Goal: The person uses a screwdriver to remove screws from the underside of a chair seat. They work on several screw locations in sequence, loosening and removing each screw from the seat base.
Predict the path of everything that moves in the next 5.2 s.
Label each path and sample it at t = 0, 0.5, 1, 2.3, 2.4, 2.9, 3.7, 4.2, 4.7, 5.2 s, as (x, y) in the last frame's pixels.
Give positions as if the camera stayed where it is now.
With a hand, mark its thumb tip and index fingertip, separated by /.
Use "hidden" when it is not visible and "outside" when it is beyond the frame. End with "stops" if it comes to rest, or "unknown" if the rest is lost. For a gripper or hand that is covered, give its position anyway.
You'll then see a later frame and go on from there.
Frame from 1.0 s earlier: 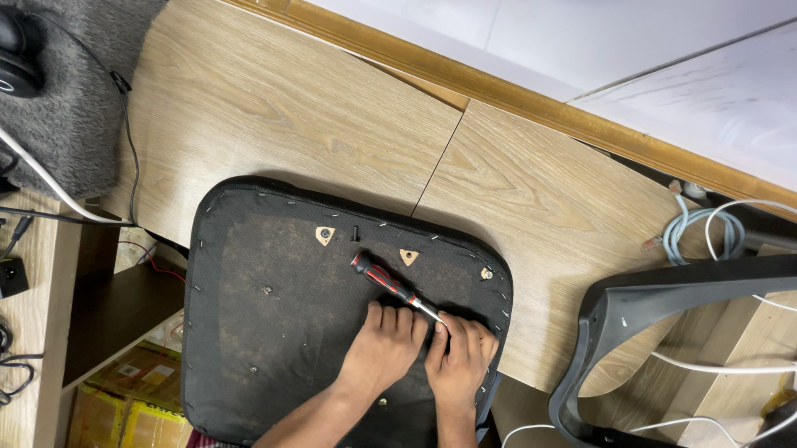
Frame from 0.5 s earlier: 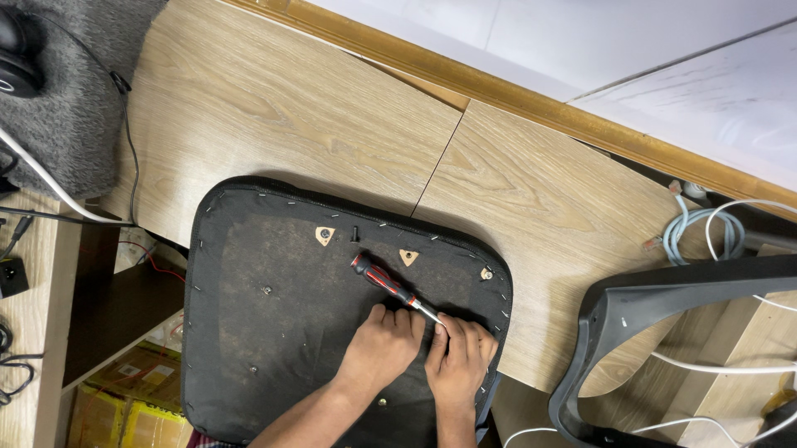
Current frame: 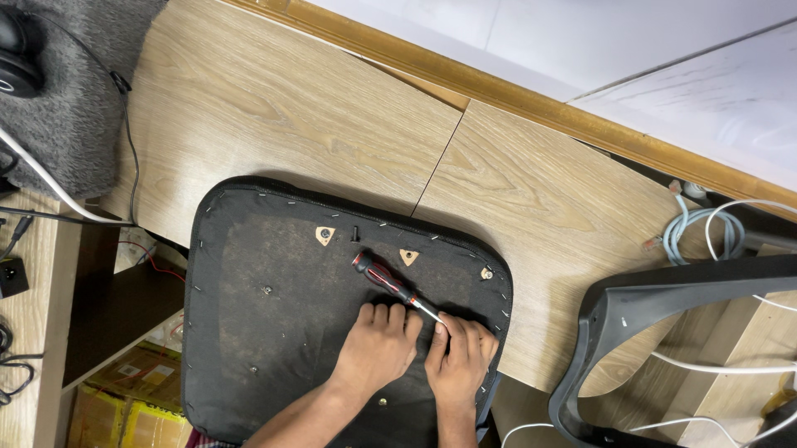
red and black screwdriver: (397, 289) (397, 288) (397, 289) (400, 288) (400, 288) (407, 286) (408, 296) (509, 378) (470, 396) (457, 378)
left hand: (408, 333)/(398, 328) (415, 325)/(401, 332) (415, 328)/(402, 324) (411, 322)/(394, 323) (412, 322)/(395, 323) (417, 333)/(396, 334) (418, 329)/(413, 318) (412, 331)/(413, 320) (408, 333)/(406, 321) (405, 331)/(406, 323)
right hand: (439, 324)/(443, 314) (438, 324)/(443, 315) (439, 325)/(443, 315) (437, 326)/(442, 318) (438, 326)/(442, 318) (438, 330)/(444, 325) (449, 346)/(444, 342) (422, 354)/(425, 348) (406, 343)/(410, 341) (411, 330)/(413, 323)

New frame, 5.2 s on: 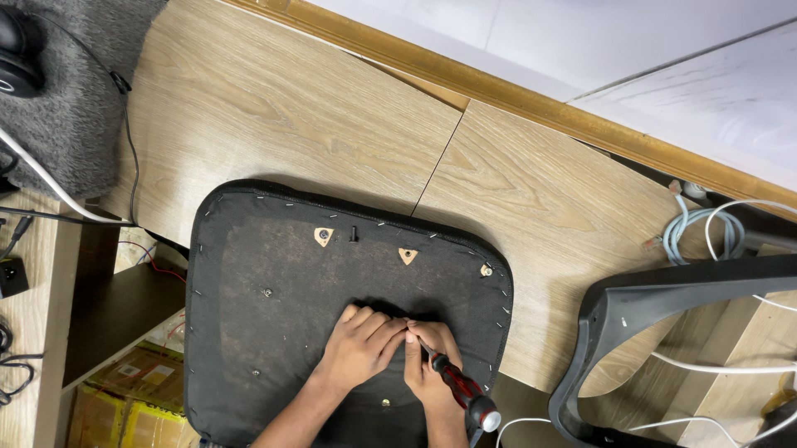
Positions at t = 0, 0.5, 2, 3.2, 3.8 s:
red and black screwdriver: (456, 380) (437, 380) (403, 381) (392, 384) (402, 380)
right hand: (410, 331)/(412, 324) (402, 339)/(404, 318) stops

